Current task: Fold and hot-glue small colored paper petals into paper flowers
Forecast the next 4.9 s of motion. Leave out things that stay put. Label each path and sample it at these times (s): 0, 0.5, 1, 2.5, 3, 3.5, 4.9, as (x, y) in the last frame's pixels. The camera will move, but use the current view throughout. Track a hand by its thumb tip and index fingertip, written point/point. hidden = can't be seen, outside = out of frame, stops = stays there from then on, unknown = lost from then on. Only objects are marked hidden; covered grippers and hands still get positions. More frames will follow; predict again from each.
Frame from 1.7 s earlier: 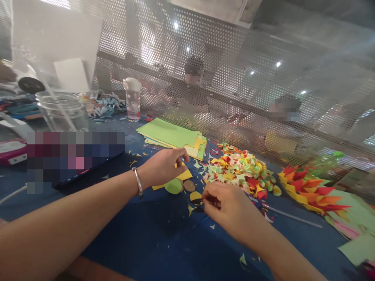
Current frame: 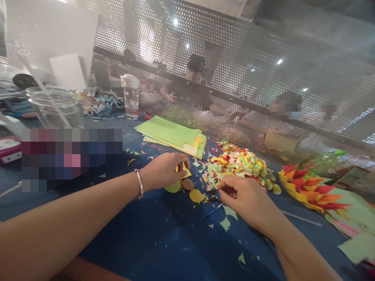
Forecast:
green paper petal: (172, 187) (172, 187) (172, 187) (209, 190) (208, 191) (210, 192) (206, 199)
small black snips: (216, 199) (220, 196) (217, 213) hidden hidden hidden hidden
left hand: (184, 172)/(187, 171) (181, 175)/(179, 172) (172, 183)/(174, 181) (220, 197)/(218, 195) (220, 203)/(215, 201) (218, 201)/(215, 204) (214, 204)/(209, 206)
right hand: (222, 192)/(221, 199) (229, 192)/(229, 199) (224, 212)/(229, 221) (216, 202)/(218, 205) (217, 201)/(220, 203) (217, 202)/(222, 201) (215, 211)/(218, 214)

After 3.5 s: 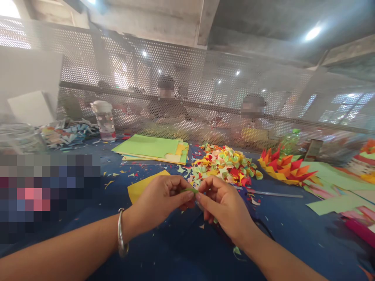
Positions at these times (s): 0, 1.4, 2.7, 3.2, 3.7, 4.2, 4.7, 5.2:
green paper petal: (192, 191) (191, 200) (190, 191) (192, 192) (193, 193) (195, 191) (196, 190) (195, 193)
left hand: (196, 195)/(195, 199) (191, 198)/(190, 203) (194, 189)/(192, 185) (196, 187)/(191, 190) (198, 189)/(193, 191) (202, 196)/(198, 194) (199, 193)/(197, 196) (197, 197)/(197, 201)
right hand: (194, 196)/(201, 194) (196, 206)/(200, 208) (196, 204)/(194, 208) (197, 195)/(199, 199) (198, 196)/(199, 201) (197, 196)/(202, 201) (196, 196)/(200, 199) (197, 194)/(200, 199)

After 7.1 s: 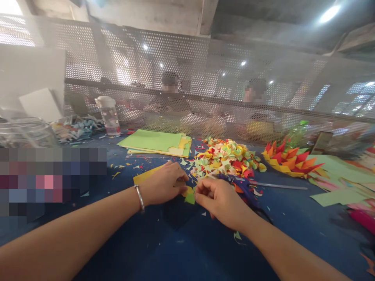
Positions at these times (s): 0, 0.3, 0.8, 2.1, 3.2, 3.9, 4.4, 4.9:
green paper petal: (190, 197) (187, 206) (184, 206) stops
yellow paper petal: (187, 191) (187, 191) (187, 176) (190, 178) (197, 179) (192, 179) stops
left hand: (185, 185)/(187, 182) (189, 193)/(186, 188) (189, 178)/(186, 169) (200, 181)/(195, 183) (197, 178)/(198, 182) (196, 185)/(190, 185) (195, 184)/(188, 188) (196, 181)/(193, 185)
right hand: (197, 196)/(199, 201) (196, 205)/(196, 210) (193, 204)/(193, 209) (197, 188)/(193, 192) (201, 181)/(202, 185) (197, 183)/(201, 191) (197, 185)/(199, 192) (200, 185)/(202, 191)

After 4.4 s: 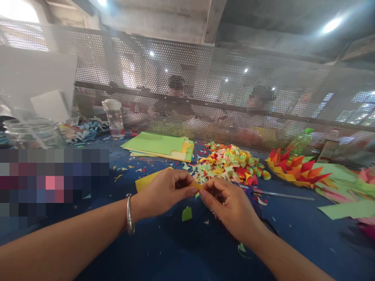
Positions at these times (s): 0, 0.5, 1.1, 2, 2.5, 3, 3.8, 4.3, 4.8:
left hand: (198, 190)/(191, 194) (200, 187)/(196, 191) (195, 195)/(186, 201) (198, 185)/(193, 188) (202, 187)/(198, 190) (204, 195)/(202, 192) (196, 198)/(196, 200) (199, 198)/(197, 205) (192, 217)/(189, 203)

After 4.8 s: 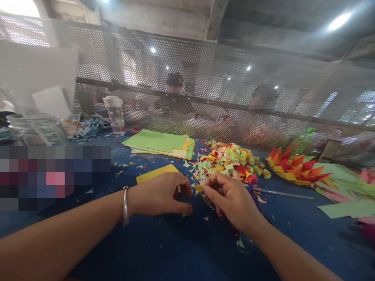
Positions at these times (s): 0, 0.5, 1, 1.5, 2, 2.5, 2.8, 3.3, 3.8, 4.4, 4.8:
green paper petal: (186, 214) (194, 187) (200, 188) (200, 188) (198, 187) (199, 184) (201, 183) (200, 181) (200, 182) (199, 180) (200, 179)
left hand: (192, 212)/(189, 199) (188, 191)/(192, 192) (201, 185)/(197, 183) (202, 186)/(195, 178) (200, 185)/(194, 176) (201, 189)/(194, 176) (202, 184)/(195, 174) (202, 189)/(195, 172) (201, 186)/(198, 173) (199, 180)/(191, 162) (199, 181)/(192, 163)

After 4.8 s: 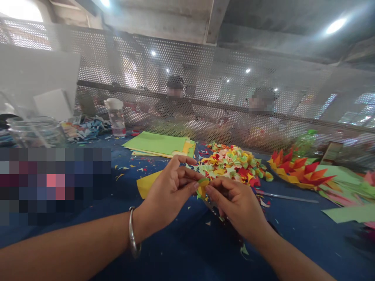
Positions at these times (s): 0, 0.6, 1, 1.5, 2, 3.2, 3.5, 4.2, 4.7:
left hand: (202, 185)/(194, 166) (205, 184)/(199, 189) (208, 188)/(202, 190) (207, 190)/(206, 195) (208, 192)/(203, 190) (204, 189)/(199, 190) (205, 186)/(199, 188) (207, 189)/(200, 194) (205, 192)/(200, 191)

